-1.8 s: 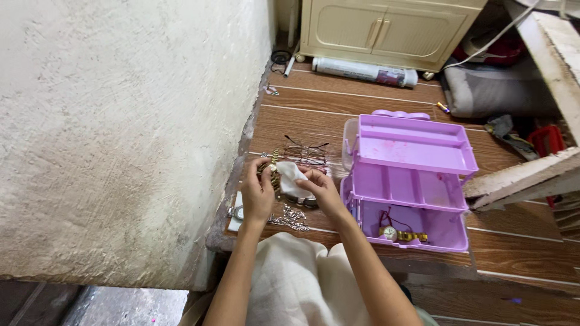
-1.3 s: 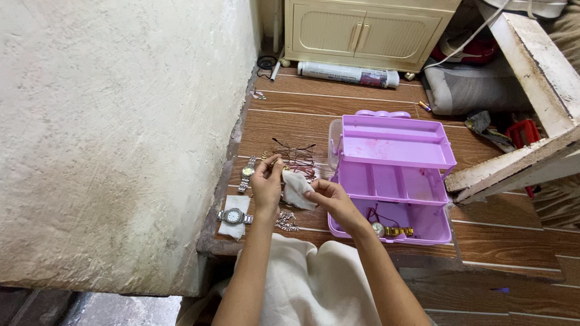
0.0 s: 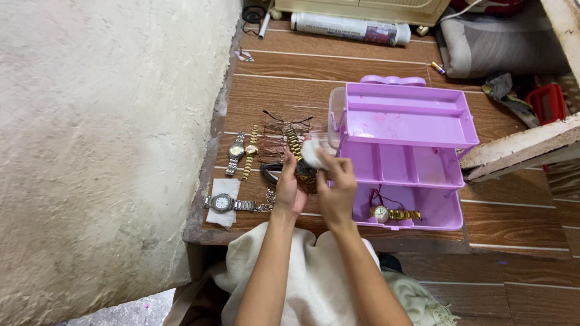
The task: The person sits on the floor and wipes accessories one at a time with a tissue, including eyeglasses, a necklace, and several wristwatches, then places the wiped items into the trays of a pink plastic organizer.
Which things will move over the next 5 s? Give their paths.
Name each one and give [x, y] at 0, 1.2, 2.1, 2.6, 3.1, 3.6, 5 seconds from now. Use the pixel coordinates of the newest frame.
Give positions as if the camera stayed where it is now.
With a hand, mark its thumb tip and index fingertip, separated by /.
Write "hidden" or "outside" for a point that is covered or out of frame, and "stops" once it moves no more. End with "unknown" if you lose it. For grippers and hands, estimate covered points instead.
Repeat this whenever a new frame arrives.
gold wristwatch with black dial: [304, 168] [299, 171] [299, 169] [297, 166] [299, 166] [296, 169] [287, 162]
white wiping tissue: [313, 153] [304, 161] [308, 163] [298, 165] [293, 174] [305, 165] [302, 169]
left hand: [287, 152]/[300, 136] [287, 156]/[286, 138] [283, 156]/[284, 137] [284, 157]/[286, 138] [273, 158]/[284, 138] [273, 157]/[282, 138] [255, 158]/[264, 136]
right hand: [319, 169]/[319, 149] [307, 175]/[305, 163] [311, 176]/[308, 165] [302, 179]/[298, 169] [299, 188]/[295, 179] [308, 178]/[307, 168] [305, 182]/[304, 171]

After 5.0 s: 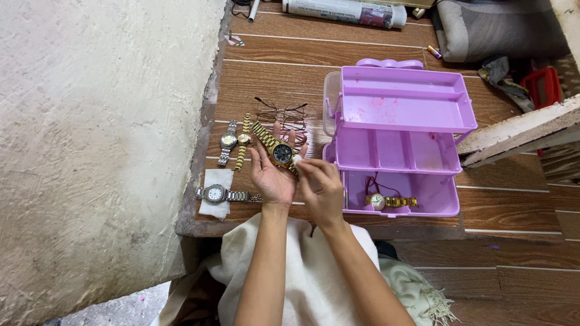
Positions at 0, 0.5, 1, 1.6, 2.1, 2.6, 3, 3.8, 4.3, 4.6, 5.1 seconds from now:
gold wristwatch with black dial: [282, 154] [285, 155] [285, 156] [286, 155] [286, 156] [283, 155] [286, 157] [312, 171] stops
white wiping tissue: [297, 160] [289, 167] [299, 163] [294, 168] [296, 167] [291, 168] [304, 159] [311, 154] [308, 150] [314, 144] [316, 132]
left hand: [248, 150]/[257, 127] [254, 149]/[264, 128] [257, 149]/[264, 127] [261, 148]/[265, 127] [262, 148]/[265, 127] [260, 149]/[265, 127] [264, 147]/[270, 127] [314, 177]/[321, 141] [309, 177]/[310, 143] stops
right hand: [300, 173]/[299, 162] [292, 177]/[290, 169] [298, 170]/[299, 163] [294, 173]/[301, 158] [296, 171]/[303, 157] [292, 174]/[297, 161] [304, 163]/[308, 154] [316, 158]/[322, 152] [311, 155]/[316, 146] [315, 148]/[320, 144] [319, 137]/[321, 133]

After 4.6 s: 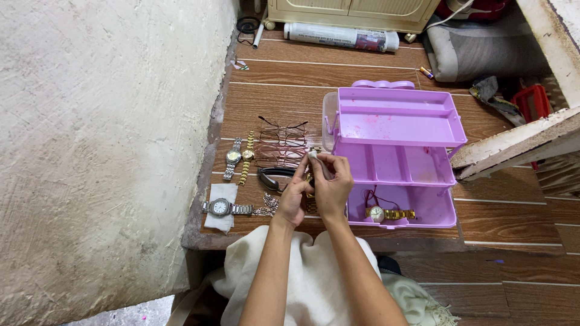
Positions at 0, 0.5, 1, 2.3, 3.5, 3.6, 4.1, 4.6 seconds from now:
gold wristwatch with black dial: [311, 180] [312, 180] [307, 182] [310, 181] [314, 185] [314, 185] [302, 176] [294, 175]
white wiping tissue: [313, 155] [315, 144] [302, 164] [300, 156] [307, 146] [307, 142] [299, 159] [299, 167]
left hand: [311, 187]/[309, 152] [312, 188]/[311, 153] [306, 189]/[304, 151] [308, 186]/[309, 154] [311, 187]/[311, 153] [311, 186]/[311, 152] [295, 178]/[290, 149] [290, 177]/[281, 145]
right hand: [314, 159]/[319, 155] [317, 148]/[320, 145] [307, 167]/[306, 162] [307, 159]/[306, 154] [314, 150]/[312, 142] [314, 147]/[312, 140] [306, 162]/[305, 155] [303, 172]/[307, 166]

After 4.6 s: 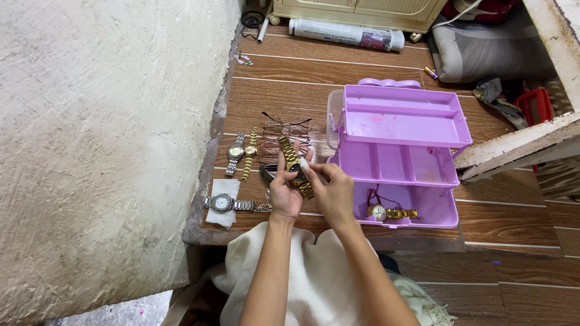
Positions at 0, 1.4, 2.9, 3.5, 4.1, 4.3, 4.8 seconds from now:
gold wristwatch with black dial: [297, 173] [297, 174] [336, 178] [330, 183] [306, 165] [304, 166] [298, 162]
white wiping tissue: [304, 165] [303, 164] [339, 158] [330, 161] [335, 130] [328, 140] [297, 147]
left hand: [294, 175]/[285, 142] [294, 176]/[288, 142] [314, 170]/[323, 171] [334, 186]/[338, 169] [308, 167]/[306, 146] [303, 167]/[299, 145] [299, 165]/[295, 145]
right hand: [307, 170]/[311, 164] [307, 168]/[311, 164] [342, 171]/[335, 162] [331, 173]/[325, 166] [331, 134]/[325, 138] [327, 141]/[320, 145] [304, 151]/[305, 145]

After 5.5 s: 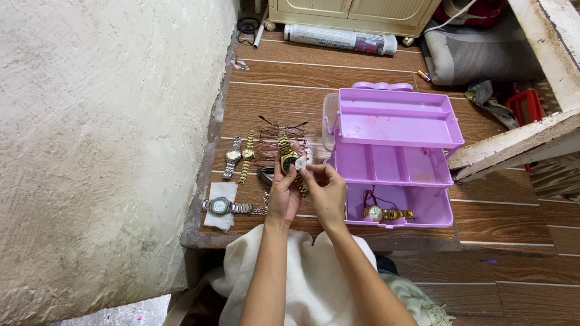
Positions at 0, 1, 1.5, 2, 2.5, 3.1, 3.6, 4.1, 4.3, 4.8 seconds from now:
gold wristwatch with black dial: [291, 164] [290, 166] [297, 165] [301, 169] [308, 172] [313, 175] [314, 175] [315, 177] [315, 177] [305, 171]
white wiping tissue: [301, 164] [302, 174] [310, 180] [318, 182] [316, 149] [318, 133] [313, 151] [311, 145] [312, 144] [320, 131]
left hand: [292, 166]/[285, 145] [290, 165]/[285, 144] [296, 164]/[296, 147] [302, 163]/[296, 143] [307, 167]/[304, 144] [313, 172]/[310, 148] [314, 174]/[310, 150] [317, 173]/[317, 150] [319, 173]/[318, 150] [305, 165]/[308, 147]
right hand: [304, 171]/[305, 167] [304, 181]/[306, 176] [309, 189]/[312, 185] [319, 189]/[321, 187] [316, 161]/[320, 155] [319, 139]/[321, 135] [315, 160]/[315, 152] [317, 147]/[317, 142] [318, 144]/[318, 139] [324, 140]/[323, 131]

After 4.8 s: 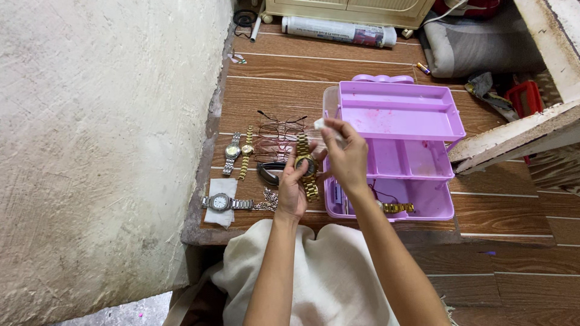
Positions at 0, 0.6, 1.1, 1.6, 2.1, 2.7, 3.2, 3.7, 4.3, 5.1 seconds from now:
gold wristwatch with black dial: [305, 166] [297, 169] [295, 163] [290, 167] [285, 165] [309, 168] [359, 176] [389, 194] [385, 193] [390, 195]
white wiping tissue: [321, 124] [293, 154] [290, 166] [314, 168] [316, 192] [340, 184] [388, 188] [415, 207] [402, 205] [416, 204]
left hand: [305, 159]/[308, 141] [280, 157]/[301, 145] [275, 157]/[293, 142] [280, 155]/[278, 141] [278, 155]/[266, 140] [281, 156]/[288, 146] [332, 175]/[332, 168] [365, 195]/[370, 190] [362, 196]/[367, 191] [365, 200]/[362, 188]
right hand: [325, 133]/[324, 125] [299, 162]/[295, 154] [297, 183]/[289, 172] [327, 176]/[318, 174] [298, 187]/[299, 187] [330, 176]/[329, 178] [386, 177]/[384, 179] [415, 191]/[412, 197] [412, 196]/[416, 198] [422, 191]/[427, 192]

